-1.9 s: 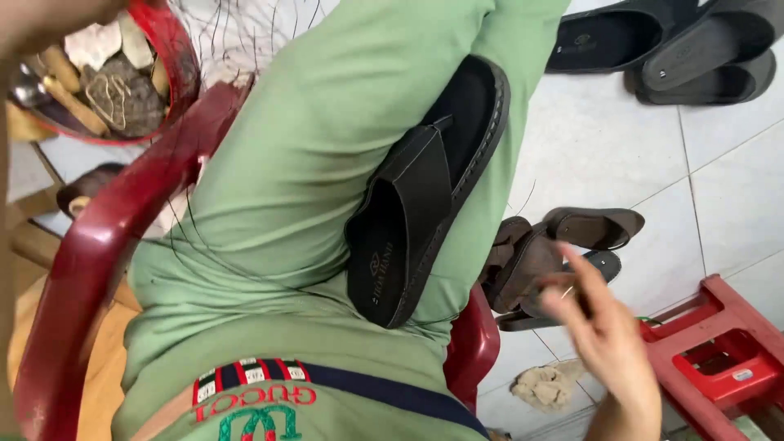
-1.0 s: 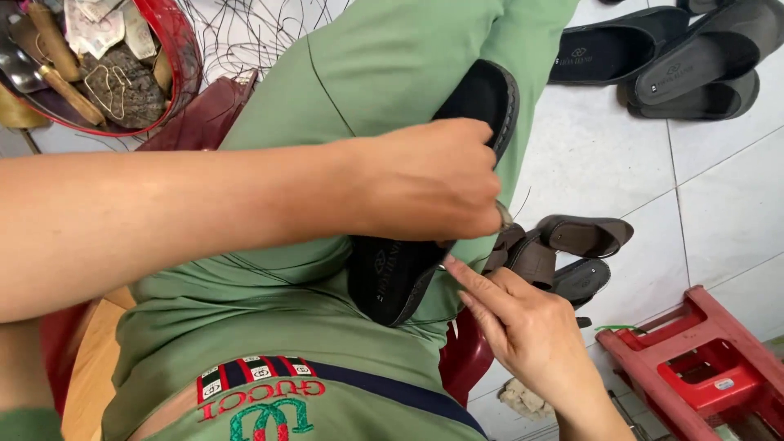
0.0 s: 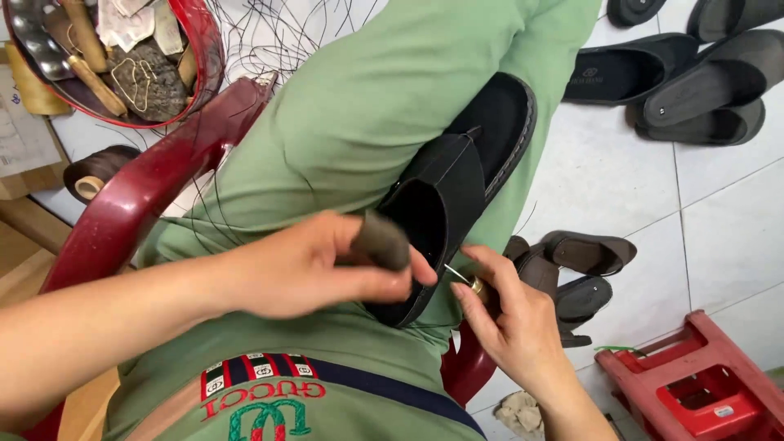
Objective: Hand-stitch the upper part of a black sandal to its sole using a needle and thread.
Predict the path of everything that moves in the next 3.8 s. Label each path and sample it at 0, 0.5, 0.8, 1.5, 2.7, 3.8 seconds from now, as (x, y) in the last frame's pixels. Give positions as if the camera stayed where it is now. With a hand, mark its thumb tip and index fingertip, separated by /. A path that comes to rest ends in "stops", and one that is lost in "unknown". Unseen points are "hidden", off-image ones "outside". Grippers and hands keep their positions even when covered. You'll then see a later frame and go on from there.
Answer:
black thong sandal with stitched edge: (451, 196) (451, 196) (451, 196) (451, 196) (459, 188) (488, 229)
stitching awl with brass collar: (473, 285) (509, 297) (530, 303) (617, 323) (510, 304) hidden
long black sewing thread: (220, 214) (484, 269) (317, 189) (310, 184) (290, 172) (389, 133)
left hand: (403, 286)/(423, 285) (453, 243)/(438, 223) (481, 310)/(453, 314) (436, 344)/(415, 334) (473, 252)/(456, 226) (432, 67)/outside
right hand: (459, 291)/(470, 252) (549, 306)/(526, 259) (514, 309)/(493, 264) (576, 315)/(579, 292) (474, 296)/(466, 295) (589, 296)/(594, 263)

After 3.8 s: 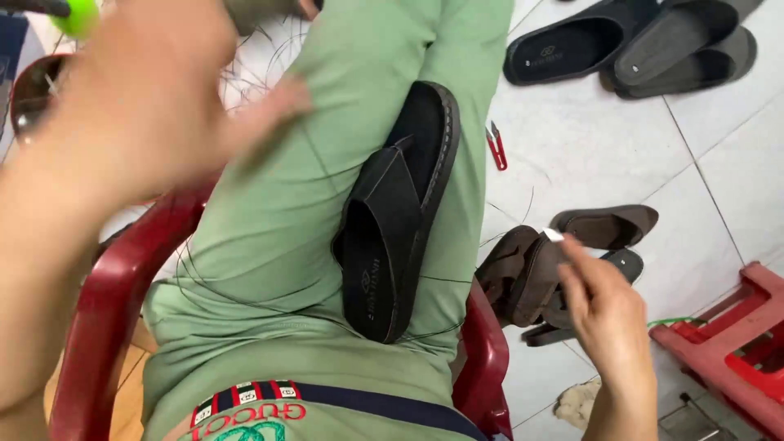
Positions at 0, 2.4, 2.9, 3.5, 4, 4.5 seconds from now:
stitching awl with brass collar: hidden hidden hidden (580, 276) (474, 272) (421, 259)
long black sewing thread: (321, 159) (244, 216) (239, 227) (231, 212) (311, 140) (228, 266)
left hand: (308, 97)/(295, 10) (440, 320)/(428, 313) (410, 353)/(408, 326) (305, 310)/(276, 304) (237, 22)/(255, 26) (367, 211)/(421, 174)

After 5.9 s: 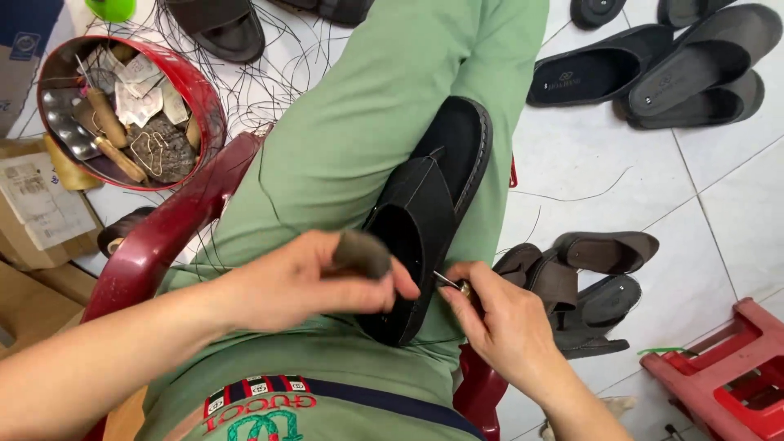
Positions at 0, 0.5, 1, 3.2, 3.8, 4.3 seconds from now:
stitching awl with brass collar: (461, 287) (487, 302) (512, 318) hidden hidden (455, 282)
long black sewing thread: (267, 196) (481, 268) (308, 221) (293, 293) (366, 118) (268, 209)
left hand: (386, 296)/(402, 296) (416, 262)/(403, 237) (472, 321)/(474, 318) (394, 187)/(447, 120) (449, 218)/(441, 236) (369, 296)/(382, 289)
right hand: (446, 294)/(452, 277) (542, 309)/(514, 261) (472, 328)/(474, 327) (484, 298)/(469, 258) (453, 297)/(457, 290) (445, 292)/(450, 268)

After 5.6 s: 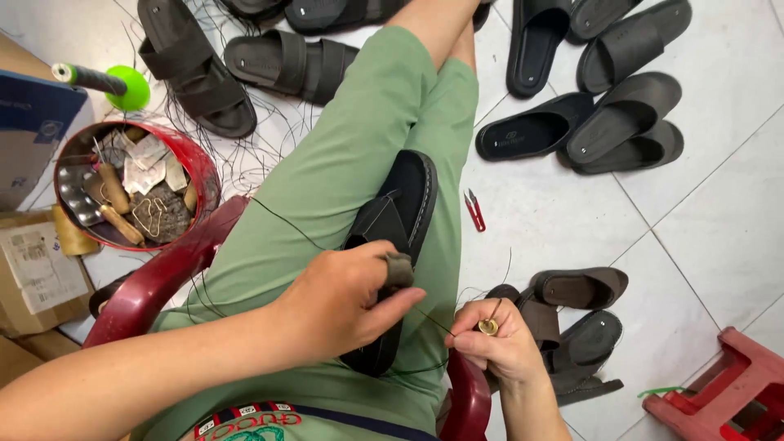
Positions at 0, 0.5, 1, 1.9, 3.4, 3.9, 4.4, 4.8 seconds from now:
black thong sandal with stitched edge: (390, 239) (390, 239) (390, 239) (390, 239) (388, 251) (387, 255) (390, 244) (394, 230)
stitching awl with brass collar: (488, 327) (505, 320) (542, 303) hidden hidden (422, 294) (422, 299) (433, 297)
long black sewing thread: (435, 322) (292, 224) (257, 244) (301, 214) (302, 195) (284, 222) (266, 247) (282, 240)
left hand: (419, 298)/(385, 303) (393, 367)/(369, 361) (316, 322)/(283, 321) (270, 158)/(262, 103) (424, 266)/(415, 245) (341, 306)/(329, 311) (377, 294)/(381, 281) (417, 303)/(409, 291)
right hand: (454, 339)/(455, 339) (491, 332)/(500, 320) (504, 302)/(510, 282) (527, 311)/(526, 281) (412, 295)/(423, 302) (418, 299)/(421, 278) (419, 308)/(416, 273) (481, 312)/(453, 282)

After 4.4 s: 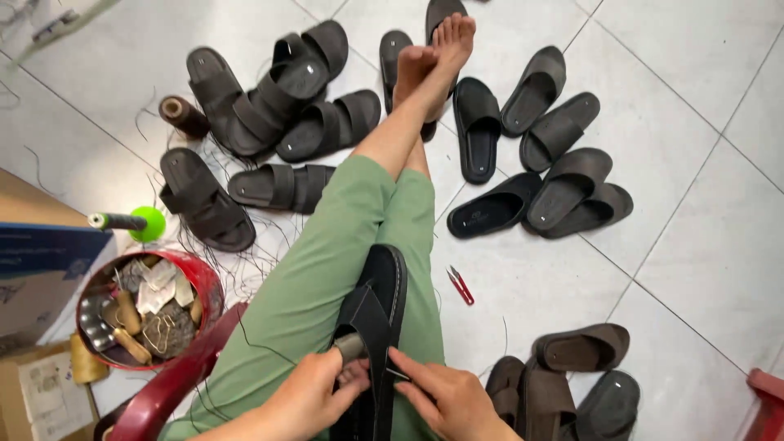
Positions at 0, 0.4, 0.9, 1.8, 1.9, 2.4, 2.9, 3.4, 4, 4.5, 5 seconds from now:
black thong sandal with stitched edge: (371, 328) (368, 315) (368, 315) (368, 315) (368, 315) (368, 315) (367, 317) (359, 315) (360, 334) (353, 307) (353, 307)
stitching awl with brass collar: (402, 376) (414, 373) (426, 370) (431, 358) (426, 355) (428, 356) (385, 351) (392, 360) (399, 365) (435, 373) (455, 385)
long black sewing thread: (263, 347) (276, 338) (272, 334) (255, 342) (254, 339) (336, 255) (300, 257) (282, 292) (260, 337) (283, 324) (279, 327)
left hand: (363, 377)/(365, 365) (396, 380)/(387, 369) (391, 413)/(393, 398) (315, 399)/(280, 403) (326, 385)/(315, 402) (331, 197)/(337, 207) (357, 338)/(377, 310) (361, 344)/(365, 296) (358, 367)/(361, 355) (398, 359)/(385, 352) (389, 391)/(378, 385)
right hand: (401, 386)/(393, 351) (461, 383)/(431, 357) (403, 384)/(390, 372) (408, 362)/(399, 364) (406, 356)/(399, 358) (400, 361)/(396, 352) (410, 369)/(389, 345) (393, 374)/(398, 366) (397, 379)/(394, 351) (457, 386)/(426, 363) (420, 395)/(420, 396)

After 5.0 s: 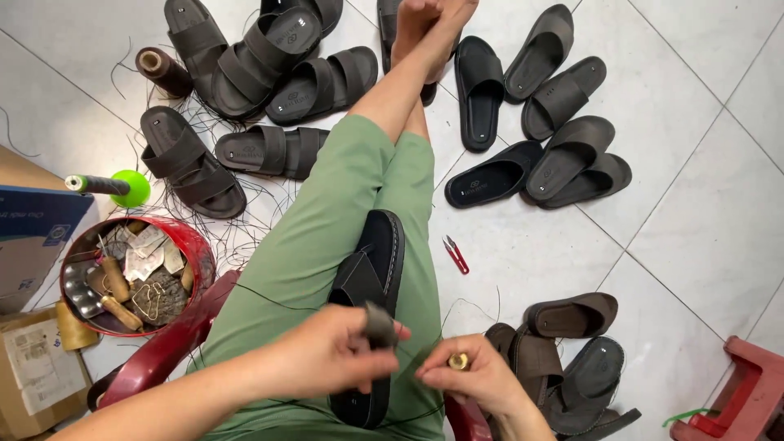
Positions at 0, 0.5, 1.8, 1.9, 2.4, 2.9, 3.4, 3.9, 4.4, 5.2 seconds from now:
black thong sandal with stitched edge: (368, 300) (368, 300) (368, 300) (321, 241) (338, 269) (354, 292) (370, 294) (370, 293) (365, 272) (360, 298)
stitching awl with brass collar: (459, 361) (666, 361) (407, 323) (384, 319) (393, 322) (402, 325) (410, 328) (395, 326) (460, 353) (581, 322)
long black sewing thread: (279, 303) (423, 331) (264, 243) (264, 243) (264, 243) (264, 243) (242, 287) (254, 303) (281, 273) (421, 332)
left hand: (394, 368)/(383, 361) (335, 334)/(324, 324) (321, 286)/(343, 236) (342, 304)/(370, 263) (381, 279)/(372, 289) (384, 277)/(381, 294) (327, 335)/(323, 341) (362, 338)/(365, 336) (403, 342)/(384, 347) (366, 299)/(363, 274)
right hand: (424, 371)/(424, 372) (680, 326)/(690, 339) (431, 341)/(412, 312) (412, 339)/(391, 312) (411, 338)/(398, 318) (404, 333)/(409, 335) (401, 335)/(400, 309) (398, 336)/(389, 306) (453, 348)/(424, 326) (548, 312)/(556, 308)

